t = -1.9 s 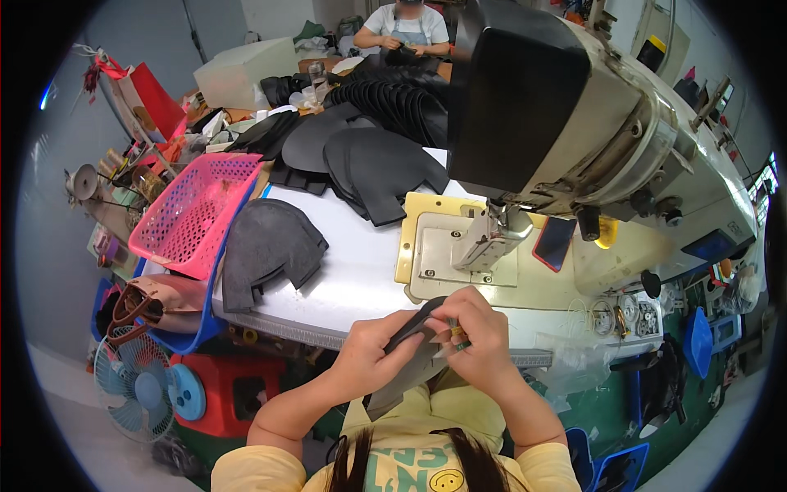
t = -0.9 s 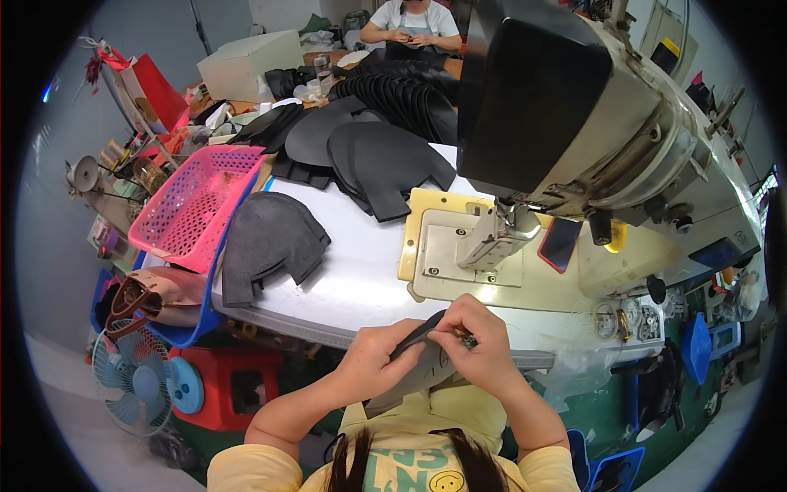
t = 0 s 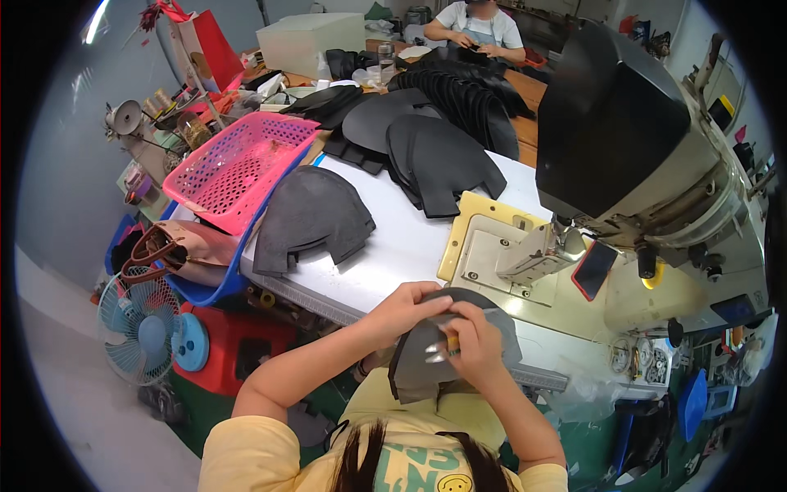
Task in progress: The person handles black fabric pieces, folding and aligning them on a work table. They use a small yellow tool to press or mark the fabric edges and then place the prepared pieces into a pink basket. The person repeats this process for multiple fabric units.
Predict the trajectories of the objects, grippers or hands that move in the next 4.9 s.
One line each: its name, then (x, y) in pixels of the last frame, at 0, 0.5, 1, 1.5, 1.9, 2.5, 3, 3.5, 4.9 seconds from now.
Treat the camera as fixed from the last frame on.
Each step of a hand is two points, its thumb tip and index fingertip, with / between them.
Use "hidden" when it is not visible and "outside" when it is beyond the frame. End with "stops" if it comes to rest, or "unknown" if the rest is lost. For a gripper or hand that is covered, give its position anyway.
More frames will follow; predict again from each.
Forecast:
yellow thread snips: (448, 344) (427, 310) (417, 353) hidden hidden hidden (567, 422) (542, 381) (518, 345)
black fabric piece: (445, 344) (434, 332) (435, 320) (457, 277) (338, 145) (318, 216) stops
black fabric piece: (443, 160) (443, 160) (443, 160) (443, 160) (443, 160) (443, 160) (439, 158) (445, 190) (485, 367)
black fabric piece: hidden hidden hidden hidden hidden hidden hidden (379, 159) (452, 253)
clear plastic film: hidden (440, 329) (430, 332) (435, 317) (513, 413) (550, 410) (563, 406) hidden hidden
left hand: (445, 300)/(450, 304) (429, 277)/(432, 282) (433, 265)/(431, 269) (448, 218)/(436, 217) (311, 89)/(297, 87) (378, 160)/(365, 142) (429, 152)/(401, 135) (461, 253)/(464, 213) (464, 332)/(486, 305)
right hand: (443, 339)/(450, 329) (429, 309)/(431, 295) (425, 352)/(422, 342) (439, 350)/(440, 346) (548, 427)/(543, 434) (567, 419)/(572, 427) (562, 424)/(567, 420) (537, 385)/(541, 370) (476, 327)/(498, 319)

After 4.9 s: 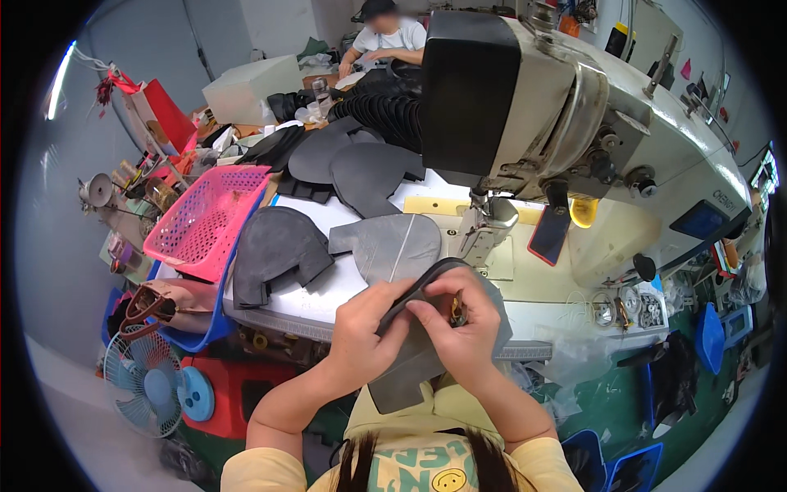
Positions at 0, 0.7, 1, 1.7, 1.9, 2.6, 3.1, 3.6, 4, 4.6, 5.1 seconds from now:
yellow thread snips: (456, 311) (475, 319) (462, 319) (436, 308) (439, 312) (417, 346) (393, 344) (473, 376) (520, 391) (567, 404) (537, 372)
black fabric piece: (430, 338) (439, 302) (447, 365) (458, 334) (460, 338) (416, 310) (404, 304) (266, 196) (273, 221) (277, 246) (277, 246)
black fabric piece: (393, 246) (393, 246) (393, 246) (393, 246) (393, 246) (393, 246) (393, 246) (393, 246) (393, 246) (383, 247) (410, 237)
clear plastic film: hidden hidden hidden hidden (461, 339) (391, 334) (392, 331) (435, 380) (530, 390) (553, 391) hidden
left hand: (406, 311)/(414, 281) (411, 330)/(427, 299) (417, 327)/(424, 307) (417, 292)/(419, 303) (421, 294)/(422, 304) (391, 264)/(391, 268) (392, 258)/(381, 258) (222, 157)/(215, 165) (218, 163)/(227, 173) (396, 245)/(397, 213) (415, 221)/(414, 205)
right hand: (413, 304)/(429, 291) (434, 320)/(445, 314) (429, 312)/(437, 307) (422, 305)/(428, 299) (426, 306)/(432, 302) (420, 337)/(417, 331) (393, 340)/(389, 329) (487, 392)/(488, 396) (542, 404)/(547, 406) (564, 411)/(569, 410) (521, 347)/(519, 347)

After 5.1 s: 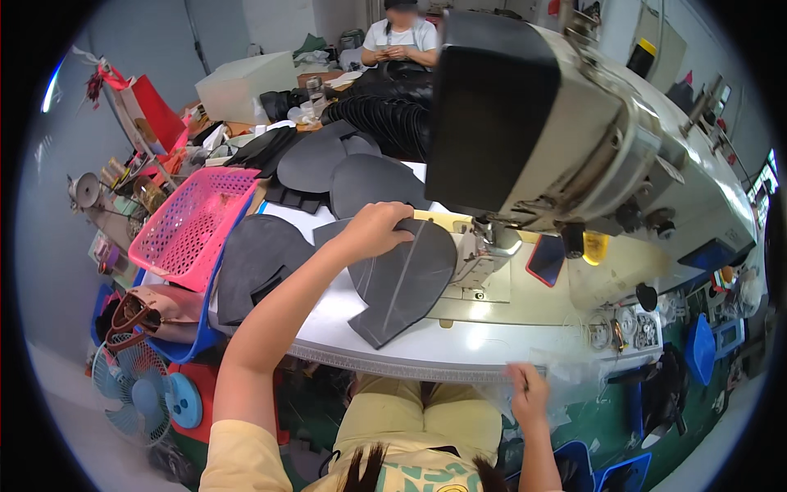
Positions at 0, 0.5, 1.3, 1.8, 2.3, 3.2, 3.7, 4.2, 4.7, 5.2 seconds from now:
yellow thread snips: (529, 394) (451, 327) (425, 339) (412, 336) (430, 337) (404, 337) (415, 350) (395, 343) (511, 412) (596, 448)
black fabric piece: (400, 271) (439, 344) (434, 376) (434, 363) (443, 363) (413, 347) (413, 327) (413, 325) (409, 320) (380, 302)
clear plastic film: hidden hidden hidden hidden (445, 361) (421, 342) (407, 340) (409, 338) (399, 349) (535, 431)
left hand: (405, 240)/(405, 223) (406, 323)/(411, 298) (405, 344)/(403, 328) (395, 326)/(397, 331) (410, 328)/(412, 324) (393, 310)/(385, 288) (395, 291)/(384, 276) (393, 288)/(386, 261) (398, 284)/(388, 256) (372, 266)/(353, 252)
right hand: (513, 371)/(511, 370) (418, 315)/(431, 307) (409, 333)/(418, 328) (402, 333)/(408, 329) (415, 329)/(421, 332) (393, 329)/(407, 335) (404, 342)/(418, 350) (393, 338)/(401, 333) (419, 366)/(428, 372) (572, 443)/(570, 449)

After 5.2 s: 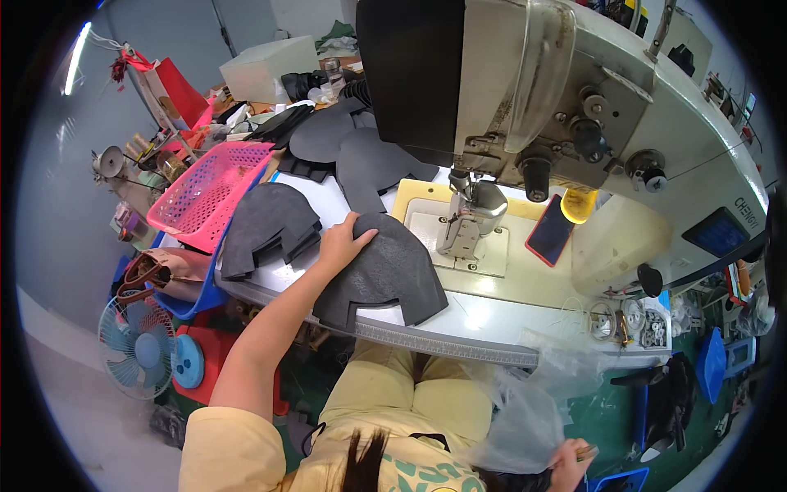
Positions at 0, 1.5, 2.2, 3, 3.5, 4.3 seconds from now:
yellow thread snips: (584, 454) (525, 405) (526, 412) (379, 316) (399, 287) (281, 213)
black fabric piece: (381, 271) (262, 218) stops
black fabric piece: (375, 164) (383, 155) (385, 238) (398, 362) (390, 346) (333, 259)
left hand: (375, 232)/(358, 218) (393, 166)/(380, 155) (408, 201)/(405, 180) (355, 339)/(353, 319) (357, 320)/(355, 295) (282, 213)/(294, 207)
right hand: (560, 444)/(557, 450) (519, 404)/(524, 403) (519, 411)/(523, 407) (380, 326)/(380, 299) (360, 301)/(380, 289) (283, 212)/(284, 194)

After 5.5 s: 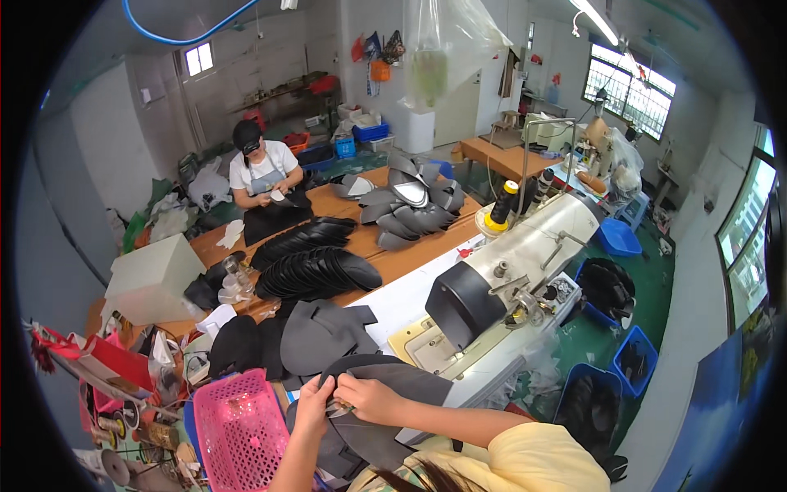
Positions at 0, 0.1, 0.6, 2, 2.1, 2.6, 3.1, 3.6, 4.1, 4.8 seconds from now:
yellow thread snips: (341, 407) (339, 418) (315, 443) hidden hidden hidden hidden hidden (356, 371) (375, 360)
black fabric piece: (375, 406) (369, 398) (330, 402) (343, 425) (345, 425) (345, 425) (345, 425) (345, 425) (345, 425) hidden
black fabric piece: (322, 335) (322, 335) (322, 335) (322, 335) (322, 335) (322, 335) (322, 335) (323, 340) (322, 343) (353, 405)
clear plastic film: (363, 433) (350, 435) (344, 421) hidden hidden hidden hidden hidden hidden hidden
left hand: (331, 377)/(338, 377) (315, 374)/(320, 371) (295, 376)/(294, 378) (302, 418)/(290, 411) (302, 425)/(288, 417) (289, 486)/(289, 489) (321, 442)/(320, 439) (305, 368)/(304, 376) (320, 358)/(317, 356) (332, 422)/(328, 411)
right hand: (345, 404)/(338, 395) (344, 410)/(340, 406) (325, 435)/(317, 430) (499, 386)/(499, 383) (480, 386)/(481, 385) (461, 388)/(465, 387) (443, 393)/(446, 391) (455, 394)/(456, 394) (356, 368)/(348, 357) (360, 375)/(369, 370)

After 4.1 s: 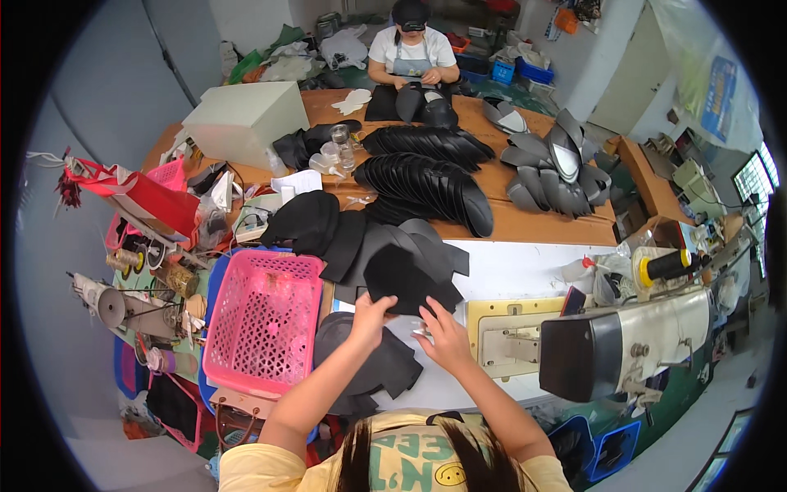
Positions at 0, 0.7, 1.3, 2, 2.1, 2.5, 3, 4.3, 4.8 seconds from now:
yellow thread snips: (424, 333) (451, 334) hidden hidden hidden hidden hidden hidden hidden
black fabric piece: (403, 278) (397, 361) (361, 351) (412, 368) (420, 371) (425, 375) (423, 377) (460, 392) (462, 371)
stack of black fabric pieces: (373, 365) (373, 365) (362, 358) (412, 372) (419, 375) (424, 379) (423, 382) (459, 397) (460, 377)
pink plastic basket: (264, 320) (264, 320) (264, 320) (264, 320) (264, 320) (264, 320) (259, 337) (316, 351) (316, 351)
left hand: (393, 295)/(390, 289) (366, 372)/(368, 355) (340, 386)/(323, 376) (389, 375)/(374, 370) (398, 376)/(382, 369) (295, 392)/(303, 395) (271, 395)/(272, 390) (453, 378)/(434, 376) (444, 362)/(430, 347)
right hand: (425, 329)/(426, 315) (427, 342)/(436, 337) (404, 332)/(411, 333) (447, 346)/(450, 354) (460, 352)/(459, 363) (468, 360)/(469, 368) (452, 383)/(465, 356) (487, 410)/(500, 396) (491, 403)/(514, 372)

